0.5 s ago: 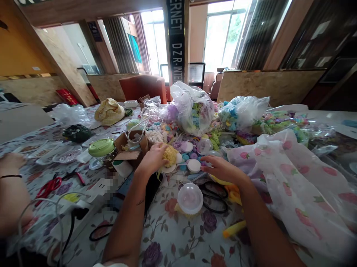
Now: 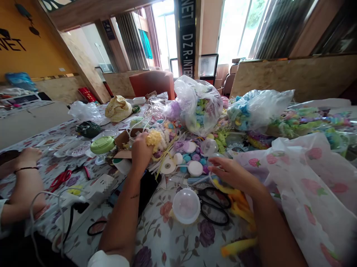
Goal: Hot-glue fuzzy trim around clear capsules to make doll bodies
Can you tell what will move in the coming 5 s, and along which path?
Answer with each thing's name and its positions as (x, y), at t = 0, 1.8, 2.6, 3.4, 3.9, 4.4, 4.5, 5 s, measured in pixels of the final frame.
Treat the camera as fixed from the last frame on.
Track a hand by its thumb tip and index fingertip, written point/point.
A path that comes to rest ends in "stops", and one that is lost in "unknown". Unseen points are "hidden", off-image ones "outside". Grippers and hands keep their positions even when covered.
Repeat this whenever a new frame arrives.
yellow fuzzy yarn bundle: (155, 139) (159, 154) stops
small clear capsule half: (209, 148) (209, 148) (209, 148) (209, 148) (209, 148) (213, 147) (211, 144) (193, 127)
left hand: (151, 143)/(151, 138) (192, 155)/(193, 139) (176, 135)/(175, 130) (179, 121)/(179, 119) (189, 155)/(193, 140) (213, 155)/(221, 144) (210, 151)/(215, 136) (197, 133)/(192, 120)
right hand: (210, 167)/(206, 165) (208, 170)/(207, 171) (210, 170)/(208, 170) (211, 169)/(209, 167) (211, 170)/(209, 167) (227, 150)/(224, 147) (236, 145)/(233, 143) (219, 154)/(219, 147)

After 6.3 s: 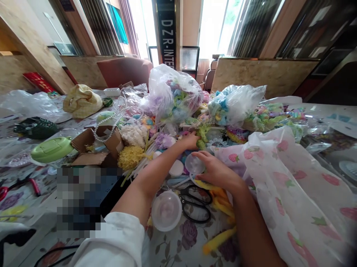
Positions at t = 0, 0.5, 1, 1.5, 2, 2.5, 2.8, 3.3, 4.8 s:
large clear capsule half: (195, 163) (211, 142) (234, 134) (231, 133) (228, 135) (226, 136) (225, 136) (224, 136) (184, 155)
white round plastic disc with loop: (176, 168) (176, 168) (176, 168) (176, 168) (167, 160) (153, 146) (150, 147) stops
strawberry-print plastic bag: (290, 189) (290, 189) (290, 189) (290, 189) (290, 189) (290, 189) (290, 189) (290, 189) (263, 201)
green fuzzy trim: (202, 136) (196, 132) (197, 136) (200, 143) stops
left hand: (201, 145)/(201, 138) (192, 129)/(190, 127) (196, 133)/(195, 130) (188, 146)/(192, 140) (169, 169)/(174, 152) (156, 150)/(158, 136) (185, 167)/(192, 155) (177, 170)/(185, 166) (174, 160)/(174, 156)
right hand: (197, 175)/(190, 154) (203, 149)/(216, 132) (239, 133)/(239, 128) (237, 132)/(236, 129) (232, 133)/(231, 130) (230, 133)/(229, 130) (230, 133)/(228, 130) (229, 134)/(228, 131) (275, 183)/(284, 187)

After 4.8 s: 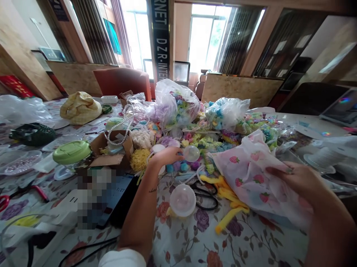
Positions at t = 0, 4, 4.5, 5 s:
large clear capsule half: (191, 154) (184, 151) stops
strawberry-print plastic bag: (258, 177) (173, 119) stops
left hand: (184, 157)/(183, 156) (230, 154)/(233, 154) (228, 141)/(229, 143) (226, 150)/(227, 149)
right hand: (263, 167)/(269, 171) (205, 161)/(200, 153) (207, 163)/(205, 152) (239, 157)/(236, 149)

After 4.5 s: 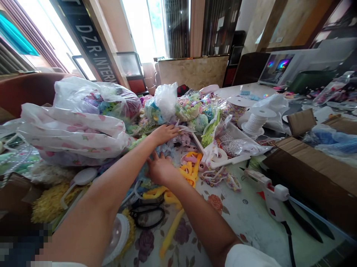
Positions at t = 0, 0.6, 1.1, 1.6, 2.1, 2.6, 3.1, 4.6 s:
capsule doll head with yellow trim: (119, 237) (119, 237) (119, 237) (119, 237) (119, 237) (119, 237) (119, 237) (139, 246)
bunch of yellow-orange chenille stems: (185, 180) (185, 180) (173, 193) (175, 181) (172, 143) (179, 183) (176, 186) (170, 206)
light blue fuzzy trim: (162, 152) (162, 152) (154, 159) (150, 151) (159, 139) (166, 157) stops
left hand: (172, 135)/(177, 136) (171, 146)/(174, 144) (146, 157)/(163, 151) (145, 143)/(154, 141) (162, 135)/(165, 133) (151, 180)/(159, 156) outside/(67, 237) (124, 255)/(142, 239)
right hand: (147, 173)/(146, 158) (185, 149)/(183, 141) (177, 197)/(169, 168) (186, 176)/(179, 175) (177, 141)/(175, 136) (180, 176)/(181, 162) (168, 184)/(171, 164) outside/(133, 226)

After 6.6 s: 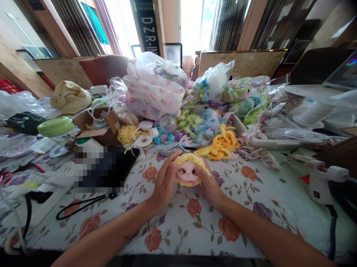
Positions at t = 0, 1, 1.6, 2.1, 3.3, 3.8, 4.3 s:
capsule doll head with yellow trim: (189, 170) (184, 186) (165, 155) (145, 144) (196, 154) (197, 149) (197, 147)
left hand: (173, 163)/(181, 151) (184, 182)/(196, 167) (170, 156)/(169, 146) (154, 150)/(146, 142) (200, 140)/(198, 146) (189, 128)/(185, 132) (152, 92)/(149, 82)
right hand: (195, 167)/(191, 154) (184, 182)/(182, 163) (191, 172)/(193, 149) (184, 177)/(178, 160) (212, 139)/(204, 136) (194, 153)/(198, 135) (196, 150)/(201, 134)

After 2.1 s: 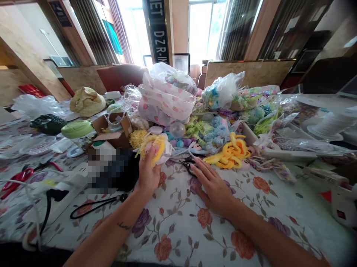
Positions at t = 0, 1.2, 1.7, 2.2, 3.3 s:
capsule doll head with yellow trim: (156, 148) (207, 160) (208, 156) stops
left hand: (166, 155)/(158, 146) (212, 147)/(208, 154) (201, 135)/(196, 138) (164, 99)/(162, 90) unknown
right hand: (195, 185)/(189, 166) (224, 147)/(214, 143) (205, 160)/(209, 142) (207, 157)/(212, 141) (206, 156)/(210, 141)

